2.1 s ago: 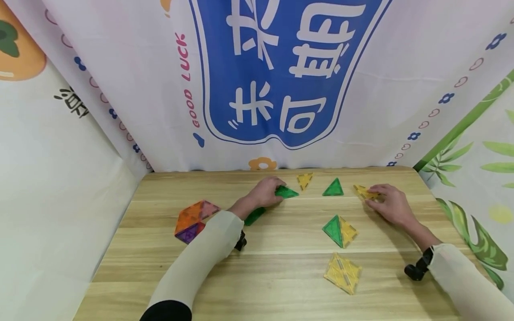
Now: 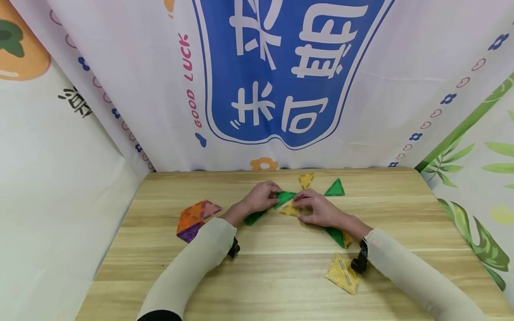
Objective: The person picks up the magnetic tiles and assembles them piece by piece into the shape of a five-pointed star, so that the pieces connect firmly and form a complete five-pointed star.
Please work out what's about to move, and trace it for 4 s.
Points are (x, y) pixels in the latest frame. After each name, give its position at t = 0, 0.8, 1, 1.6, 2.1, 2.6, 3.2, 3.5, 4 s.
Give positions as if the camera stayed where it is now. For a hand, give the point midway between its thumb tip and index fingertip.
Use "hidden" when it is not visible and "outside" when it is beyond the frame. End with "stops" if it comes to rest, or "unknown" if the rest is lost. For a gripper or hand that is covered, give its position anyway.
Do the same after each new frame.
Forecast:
yellow triangular magnetic tile: (306, 180) (306, 180) (306, 180) (307, 180) (307, 181) (314, 187) (321, 196) stops
green triangular magnetic tile: (336, 188) (336, 188) (336, 188) (336, 189) (335, 190) (335, 197) (332, 203) stops
left hand: (274, 196) (286, 187) (292, 184) (299, 183) (299, 183) (306, 190) (311, 198) stops
right hand: (287, 212) (309, 200) (321, 195) (330, 187) (329, 188) (329, 194) (325, 200) stops

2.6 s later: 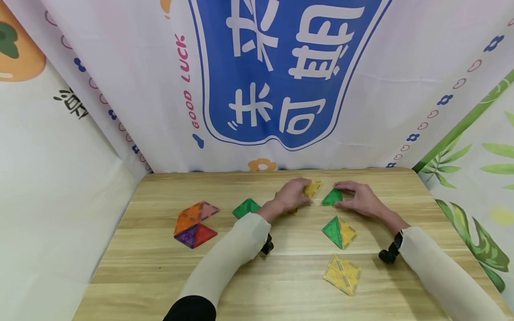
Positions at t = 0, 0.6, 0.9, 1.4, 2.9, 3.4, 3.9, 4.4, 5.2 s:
yellow triangular magnetic tile: (312, 188) (319, 197) stops
orange, purple, red and pink tile assembly: (195, 224) (195, 224) (195, 224) (195, 224) (195, 224) (195, 224) (195, 225) (200, 235) (236, 259)
left hand: (304, 191) (309, 199) (309, 200) (309, 201) (229, 204) (201, 207) (198, 209) (203, 220) (223, 244)
right hand: (327, 195) (323, 201) (322, 201) (320, 201) (257, 233) (216, 255) (199, 257) (208, 262) (251, 273)

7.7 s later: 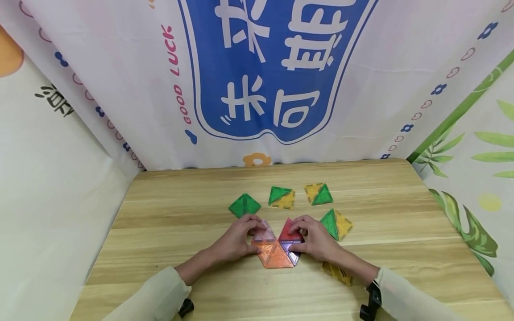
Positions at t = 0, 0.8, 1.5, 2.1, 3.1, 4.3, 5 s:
left hand: (257, 240) (257, 237) (258, 236) (264, 239) (248, 225) (232, 207) (231, 207)
right hand: (282, 241) (283, 240) (286, 239) (280, 238) (267, 219) (242, 208) (241, 209)

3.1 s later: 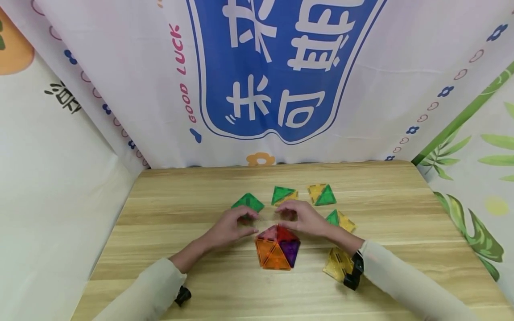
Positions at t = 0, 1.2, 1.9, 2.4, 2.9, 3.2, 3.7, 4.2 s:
joined pair of green triangular tiles: (248, 203) (248, 207) (246, 209) (251, 210) (266, 217) (267, 221) (267, 225) (266, 226)
left hand: (252, 225) (235, 206) (234, 206) (238, 207) (250, 218) (252, 223) (253, 229) (249, 219)
right hand: (270, 219) (245, 207) (244, 208) (251, 208) (264, 212) (265, 215) (265, 220) (273, 226)

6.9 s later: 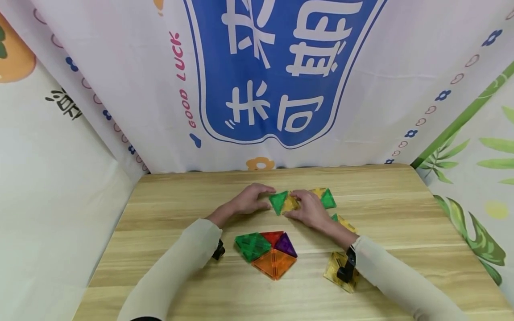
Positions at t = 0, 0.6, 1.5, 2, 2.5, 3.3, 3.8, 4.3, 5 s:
green triangular magnetic tile: (278, 202) (276, 202) (273, 203) (268, 210) (266, 223) (267, 228) (266, 228) (267, 227) (246, 224)
yellow triangular magnetic tile: (289, 204) (289, 203) (285, 203) (281, 210) (279, 222) (277, 227) (276, 226) (276, 230) (256, 223)
orange, purple, red and pink tile assembly: (275, 253) (275, 253) (275, 253) (275, 253) (275, 253) (275, 253) (275, 253) (274, 253) (272, 241)
left hand: (267, 199) (270, 202) (267, 203) (261, 210) (258, 221) (257, 228) (260, 215) (265, 227) (244, 224)
right hand: (280, 204) (276, 205) (276, 202) (274, 210) (273, 221) (271, 225) (274, 240) (270, 254) (266, 236)

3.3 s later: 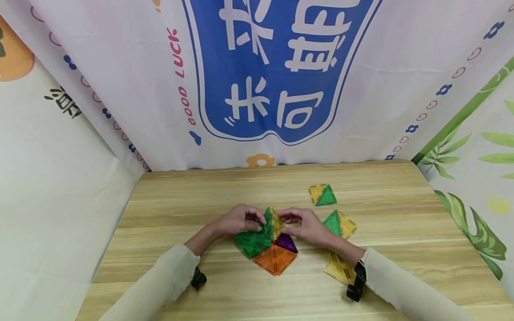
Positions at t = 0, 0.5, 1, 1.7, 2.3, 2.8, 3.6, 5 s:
green triangular magnetic tile: (267, 225) (267, 225) (267, 224) (246, 221) (246, 227) stops
yellow triangular magnetic tile: (277, 224) (276, 223) (276, 226) (257, 220) stops
yellow triangular magnetic tile: (316, 192) (316, 192) (316, 192) (316, 192) (316, 192) (316, 192) (311, 192) (290, 202)
green triangular magnetic tile: (326, 197) (326, 197) (326, 197) (326, 197) (326, 197) (327, 199) (322, 196) (302, 201)
orange, purple, red and pink tile assembly: (275, 250) (275, 250) (275, 250) (273, 238) stops
left hand: (257, 225) (260, 212) (265, 224) (244, 221) (258, 209) (279, 190) (297, 189) (279, 197)
right hand: (272, 222) (274, 237) (271, 251) (266, 233) (278, 220) (311, 200) (310, 196) (293, 199)

